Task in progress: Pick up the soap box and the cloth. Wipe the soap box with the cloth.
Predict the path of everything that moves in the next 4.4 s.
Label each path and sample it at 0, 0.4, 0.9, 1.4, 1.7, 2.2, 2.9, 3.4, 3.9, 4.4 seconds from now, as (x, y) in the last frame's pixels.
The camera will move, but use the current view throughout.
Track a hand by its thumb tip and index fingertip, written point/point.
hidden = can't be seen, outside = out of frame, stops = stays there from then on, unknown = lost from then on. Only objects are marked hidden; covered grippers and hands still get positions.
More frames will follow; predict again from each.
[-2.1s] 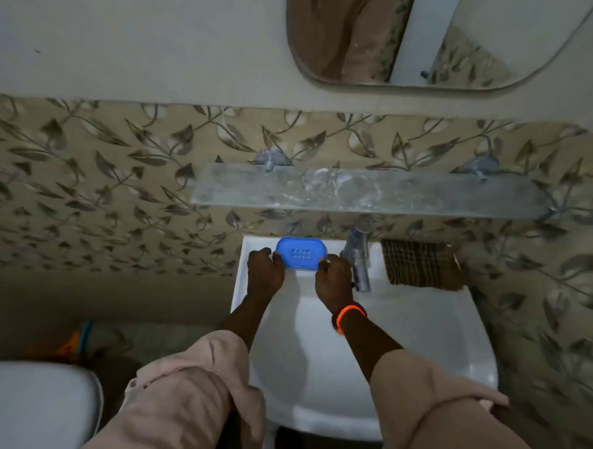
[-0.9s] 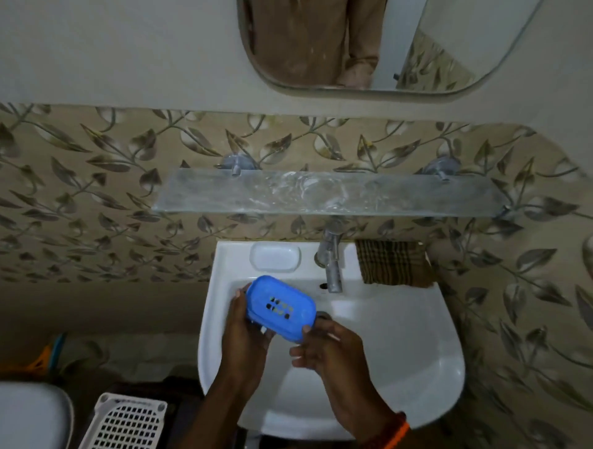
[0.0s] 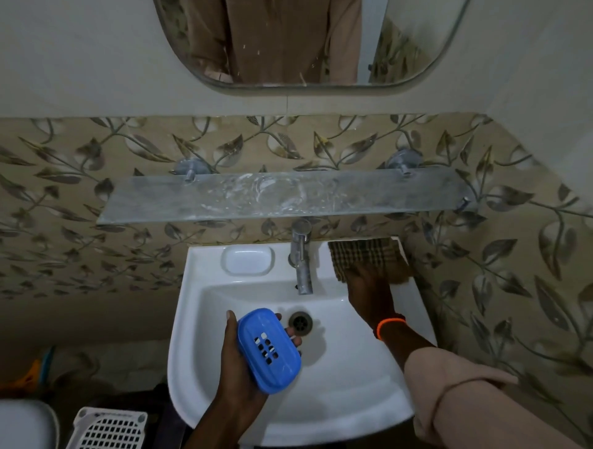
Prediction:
blue plastic soap box: (269, 350) (289, 359) (301, 367) (266, 364) (266, 383) (265, 382) (261, 362) (253, 364) (254, 354) (255, 354)
brown checked cloth: (368, 258) (365, 291) (363, 370) (254, 396) (265, 344) (261, 353) (257, 421) (245, 380) (343, 362) (360, 378)
left hand: (235, 311)/(280, 318) (249, 312)/(302, 326) (262, 312)/(314, 324) (243, 308)/(289, 313) (253, 320)/(292, 337) (248, 317)/(291, 331) (240, 299)/(288, 313) (234, 297)/(283, 313) (224, 287)/(280, 300) (225, 291)/(281, 301)
right hand: (355, 282)/(351, 279) (381, 274)/(379, 283) (353, 328)/(353, 337) (252, 397)/(245, 386) (268, 363)/(270, 352) (266, 361)/(259, 354) (245, 407)/(231, 405) (251, 371)/(239, 374) (278, 442)/(273, 428) (279, 409)/(274, 399)

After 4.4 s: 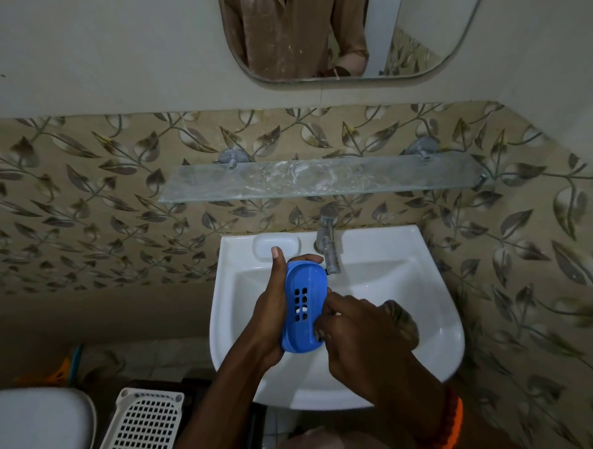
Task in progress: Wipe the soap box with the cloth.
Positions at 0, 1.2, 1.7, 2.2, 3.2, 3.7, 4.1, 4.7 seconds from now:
blue plastic soap box: (303, 306) (300, 319) (307, 331) (308, 329) (305, 314) (316, 330) (311, 331) (303, 332)
brown checked cloth: (398, 321) (310, 336) (315, 319) (345, 381) (325, 320) (323, 297) (326, 304) (320, 322)
left hand: (277, 250)/(322, 264) (267, 266)/(316, 276) (277, 274)/(325, 286) (282, 269)/(327, 287) (275, 256)/(323, 273) (289, 271)/(335, 297) (298, 270)/(336, 304) (297, 263)/(333, 303)
right hand: (325, 355)/(321, 345) (318, 362)/(311, 336) (318, 347)/(323, 323) (317, 309)/(327, 299) (323, 328)/(328, 315) (324, 305)/(325, 292) (334, 308)/(332, 301) (327, 341)/(319, 327)

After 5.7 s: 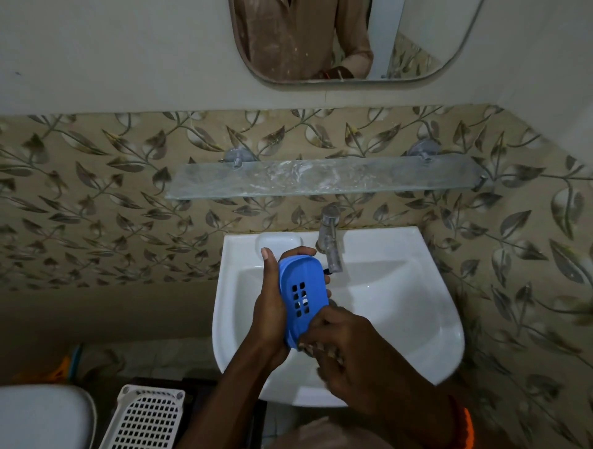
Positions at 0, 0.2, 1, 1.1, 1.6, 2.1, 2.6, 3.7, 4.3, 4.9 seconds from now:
blue plastic soap box: (303, 300) (309, 300) (319, 310) (313, 308) (320, 311) (331, 304) (324, 302) (328, 301) (318, 307) (322, 295)
brown checked cloth: (320, 352) (330, 369) (364, 340) (355, 335) (343, 327) (322, 320) (322, 321) (386, 306) (360, 316) (346, 329)
left hand: (270, 253)/(318, 258) (268, 261)/(322, 264) (328, 305)/(342, 295) (330, 307)/(344, 305) (338, 315)/(339, 290) (340, 313)/(343, 298) (332, 303)/(340, 292) (339, 311)/(339, 272) (319, 304)/(339, 280) (323, 304)/(334, 260)
right hand: (306, 350)/(295, 337) (304, 336)/(298, 332) (358, 285)/(353, 282) (329, 315)/(326, 306) (325, 328)/(315, 316) (328, 339)/(302, 324) (319, 331)/(310, 317) (365, 289)/(357, 270) (345, 282)/(339, 279) (326, 305)/(327, 299)

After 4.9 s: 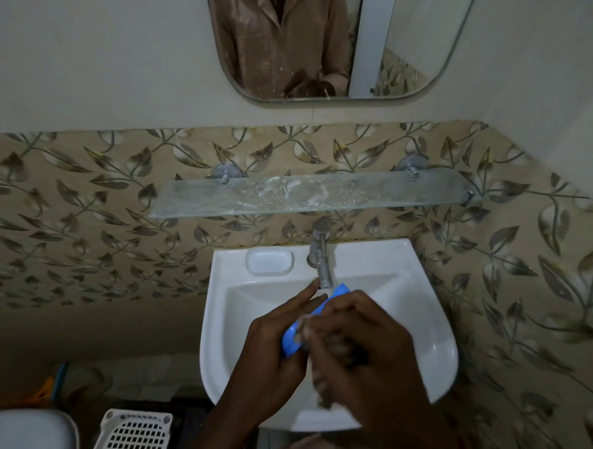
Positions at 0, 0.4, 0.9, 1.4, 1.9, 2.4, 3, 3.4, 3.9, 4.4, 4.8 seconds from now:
blue plastic soap box: (309, 319) (306, 325) (308, 341) (313, 320) (314, 334) (312, 343) (301, 346) (298, 345) (290, 350) (282, 344) (274, 314)
brown checked cloth: (334, 358) (341, 366) (352, 361) (348, 364) (358, 358) (361, 356) (345, 345) (355, 355) (352, 365) (356, 365) (342, 385)
left hand: (311, 328)/(321, 283) (309, 328)/(320, 285) (319, 335)/(334, 299) (350, 364)/(333, 307) (334, 360)/(321, 289) (341, 342)/(339, 311) (339, 345)/(338, 321) (330, 346)/(333, 316) (331, 350)/(333, 315) (341, 363)/(333, 317) (279, 296)/(272, 283)
right hand: (313, 332)/(313, 327) (327, 314)/(326, 312) (345, 295)/(343, 294) (352, 305)/(337, 308) (350, 310)/(348, 309) (342, 299)/(334, 295) (337, 312)/(334, 310) (347, 314)/(342, 307) (341, 319)/(336, 313) (338, 322)/(342, 318) (324, 357)/(325, 337)

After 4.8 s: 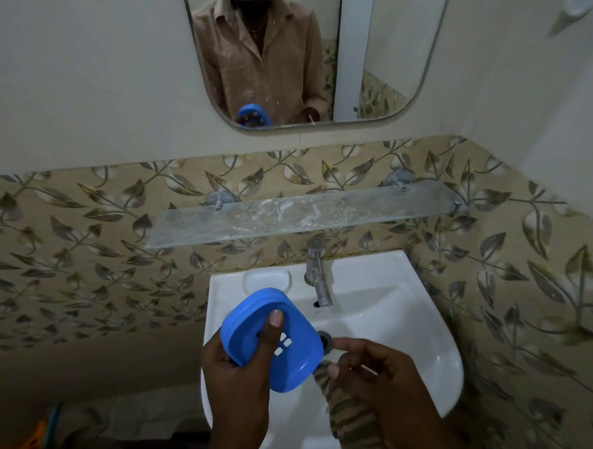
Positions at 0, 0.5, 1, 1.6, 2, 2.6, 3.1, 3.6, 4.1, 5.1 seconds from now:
blue plastic soap box: (274, 340) (303, 356) (295, 365) (307, 344) (303, 343) (300, 354) (298, 333) (300, 345) (310, 380) (304, 377)
brown checked cloth: (347, 407) (383, 377) (332, 381) (367, 357) (326, 372) (362, 381) (345, 406) (345, 393) (345, 379) (318, 352)
left hand: (278, 320)/(270, 308) (297, 362)/(304, 351) (307, 352)/(316, 320) (301, 356)/(299, 317) (303, 358)/(302, 317) (296, 357)/(297, 326) (300, 366)/(293, 312) (256, 303)/(313, 305) (274, 308)/(330, 326) (277, 298)/(321, 305)
right hand: (328, 379)/(327, 359) (360, 338)/(354, 326) (314, 351)/(308, 339) (360, 310)/(358, 301) (308, 358)/(301, 342) (353, 318)/(348, 312) (322, 371)/(329, 360) (335, 379)/(329, 368) (318, 330)/(316, 308) (296, 347)/(294, 338)

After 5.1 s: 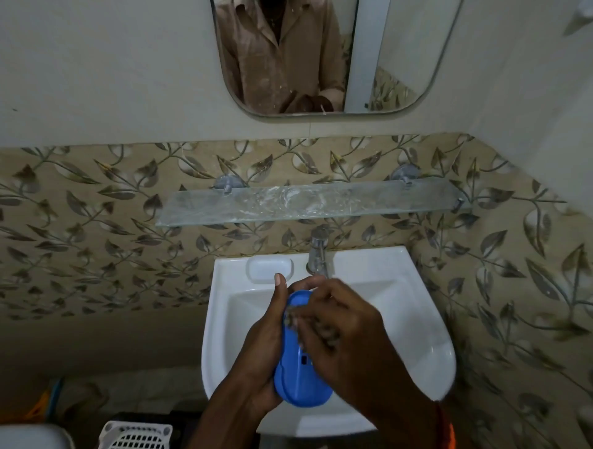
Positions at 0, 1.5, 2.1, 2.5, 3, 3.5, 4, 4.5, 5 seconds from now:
blue plastic soap box: (302, 352) (286, 347) (286, 322) (291, 319) (273, 311) (282, 320) (284, 347) (270, 308) (272, 311)
brown checked cloth: (317, 328) (298, 321) (283, 369) (277, 371) (295, 351) (298, 349) (301, 348) (304, 347) (306, 355)
left hand: (281, 277)/(322, 287) (266, 268)/(308, 278) (271, 252)/(305, 275) (277, 251)/(310, 275) (249, 242)/(290, 259) (249, 251)/(297, 263) (271, 261)/(313, 279) (235, 245)/(282, 248) (228, 250)/(278, 250)
right hand: (297, 321)/(295, 314) (290, 310)/(282, 304) (270, 390)/(261, 386) (288, 380)/(270, 376) (300, 354)/(297, 352) (298, 334)/(297, 328) (287, 285)/(281, 284) (283, 335)/(289, 341) (284, 337)/(289, 343)

